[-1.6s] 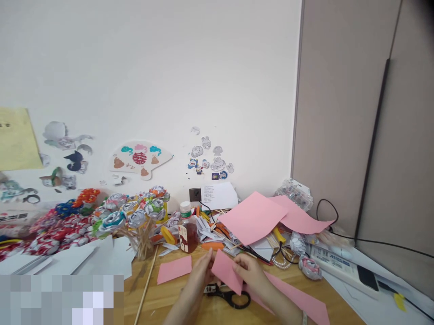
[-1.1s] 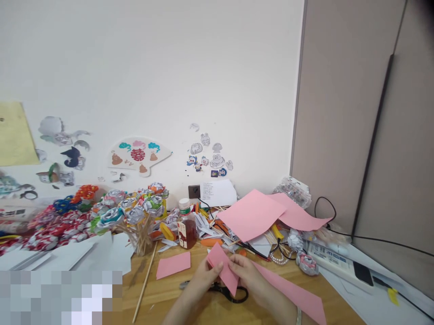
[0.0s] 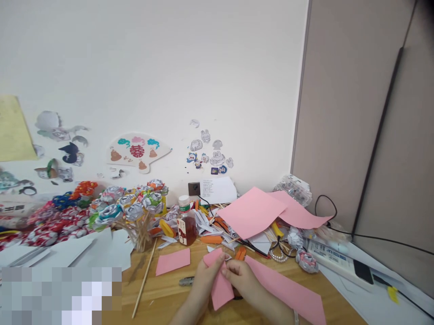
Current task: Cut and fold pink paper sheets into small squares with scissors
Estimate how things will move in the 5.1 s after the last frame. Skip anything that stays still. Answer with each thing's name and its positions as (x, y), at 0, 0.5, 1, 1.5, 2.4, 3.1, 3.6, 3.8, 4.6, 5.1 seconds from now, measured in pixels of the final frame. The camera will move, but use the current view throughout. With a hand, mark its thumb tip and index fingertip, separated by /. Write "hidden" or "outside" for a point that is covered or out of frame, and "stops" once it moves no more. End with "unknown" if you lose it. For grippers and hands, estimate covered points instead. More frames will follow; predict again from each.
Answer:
folded pink paper: (220, 282) (220, 282) (219, 285) (220, 286) (212, 273) (208, 264) (215, 267) (221, 259) (221, 251) (219, 259)
left hand: (225, 254)/(227, 258) (225, 253)/(226, 256) (224, 254)/(224, 258) (226, 254)/(226, 258) (211, 242)/(215, 247) (203, 240)/(208, 247) (219, 249)/(217, 240) (221, 250)/(217, 238) (218, 249)/(219, 241) (211, 242)/(221, 246)
right hand: (220, 269)/(229, 279) (219, 269)/(229, 278) (219, 270)/(226, 283) (223, 262)/(229, 278) (217, 273)/(213, 267) (217, 292)/(217, 272) (223, 273)/(223, 269) (225, 264)/(225, 268) (231, 257)/(232, 264) (231, 257)/(231, 260)

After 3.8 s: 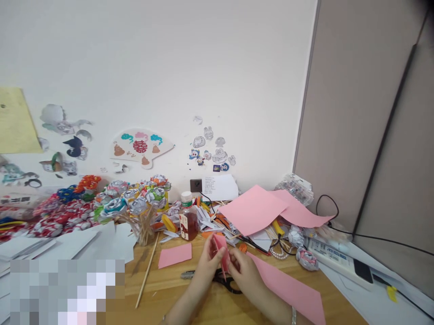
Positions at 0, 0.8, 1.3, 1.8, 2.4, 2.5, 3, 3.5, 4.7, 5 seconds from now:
folded pink paper: (222, 254) (222, 247) (220, 254) (220, 244) (220, 246) (220, 244) (223, 246) (222, 249) (224, 250) (221, 253)
left hand: (223, 245)/(218, 234) (220, 245)/(220, 237) (213, 237)/(222, 241) (216, 243)/(217, 241) (216, 248)/(216, 251) (216, 247)/(216, 249) (221, 249)/(221, 255) (222, 243)/(223, 265) (215, 239)/(214, 255) unknown
right hand: (226, 259)/(226, 263) (231, 252)/(232, 259) (233, 252)/(232, 256) (232, 251)/(231, 258) (231, 252)/(226, 256) (230, 252)/(227, 256) (231, 253)/(230, 261) (231, 252)/(230, 258) (235, 245)/(230, 248) (234, 251)/(232, 260)

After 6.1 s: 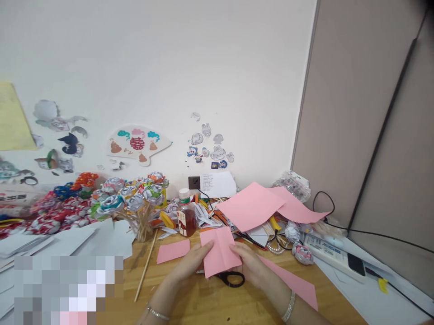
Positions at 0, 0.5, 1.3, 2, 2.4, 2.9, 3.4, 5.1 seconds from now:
black-handled scissors: (227, 277) (227, 277) (227, 277) (216, 270) (220, 262) (228, 250) (233, 230) (236, 224)
folded pink paper: (220, 250) (223, 244) (223, 244) (204, 232) (190, 217) (193, 195) (215, 204) (223, 209)
left hand: (216, 240)/(221, 250) (220, 245)/(214, 256) (218, 243)/(216, 255) (204, 231)/(199, 243) (190, 218)/(184, 232) (191, 198)/(190, 216) (213, 206)/(208, 223) (221, 210)/(215, 228)
right hand: (230, 245)/(223, 246) (231, 241)/(227, 244) (231, 240)/(227, 242) (231, 268)/(226, 266) unknown

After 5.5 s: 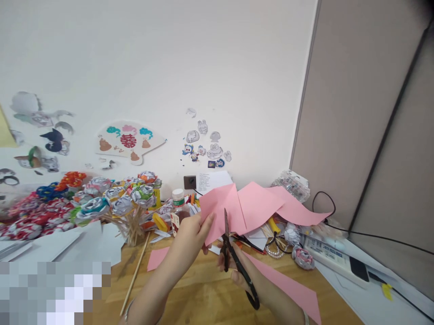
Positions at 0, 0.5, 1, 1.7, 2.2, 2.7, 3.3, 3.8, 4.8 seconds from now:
black-handled scissors: (231, 253) (230, 248) (229, 245) (228, 245) (228, 245) (230, 244) (232, 242) stops
left hand: (216, 214)/(210, 235) (216, 213)/(210, 232) (214, 212)/(209, 230) (214, 211)/(206, 233) (214, 212)/(207, 235) (217, 214)/(211, 234) (224, 218)/(217, 236) (222, 216)/(216, 236) (226, 220)/(219, 238)
right hand: (231, 272)/(216, 250) (232, 269)/(218, 255) (232, 268)/(220, 254) (227, 267)/(222, 258) (226, 267)/(222, 259) (229, 263)/(224, 259) (232, 258)/(226, 259) (229, 259)/(226, 257) (231, 253)/(230, 258)

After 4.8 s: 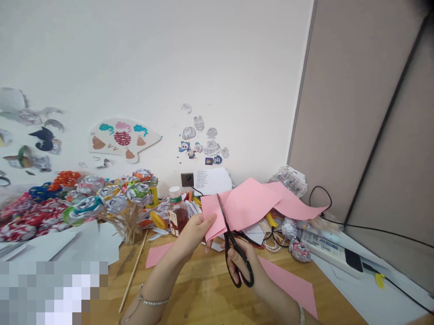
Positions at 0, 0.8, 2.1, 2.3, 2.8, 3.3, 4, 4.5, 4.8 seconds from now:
black-handled scissors: hidden hidden (215, 259) (226, 263) (208, 315) (235, 306) stops
folded pink paper: (214, 216) (215, 218) (176, 234) (159, 231) (147, 234) (162, 239) (188, 249) (195, 251) (197, 251)
small pink paper piece: (235, 209) (235, 209) (235, 209) (235, 209) (235, 209) (202, 239) (192, 236) hidden hidden
left hand: (223, 216)/(215, 235) (222, 217)/(217, 236) (183, 232)/(184, 241) (167, 229)/(167, 231) (158, 229)/(158, 228) (168, 230)/(172, 228) (192, 239)/(199, 238) unknown
right hand: (228, 249)/(227, 254) (228, 245)/(226, 251) (236, 261)/(236, 261) (262, 261)/(249, 259) (228, 271)/(229, 266) (209, 241)/(207, 241) (198, 246)/(198, 241) (197, 250)/(192, 234) (201, 252)/(194, 233)

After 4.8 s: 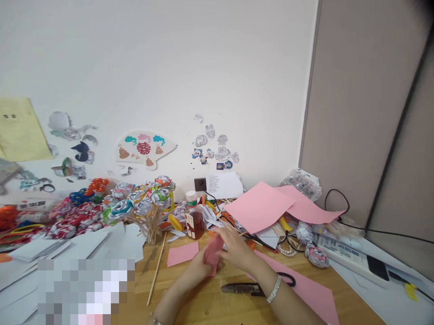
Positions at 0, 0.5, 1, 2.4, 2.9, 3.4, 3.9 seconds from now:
folded pink paper: (214, 251) (213, 251) (211, 256) (212, 249) (209, 253) (212, 251) (191, 252)
stack of small pink paper rectangles: (182, 254) (182, 254) (182, 254) (210, 252) (207, 255) (212, 253) (191, 255)
right hand: (217, 253)/(211, 234) (221, 256)/(214, 242) (224, 256)/(215, 252) unknown

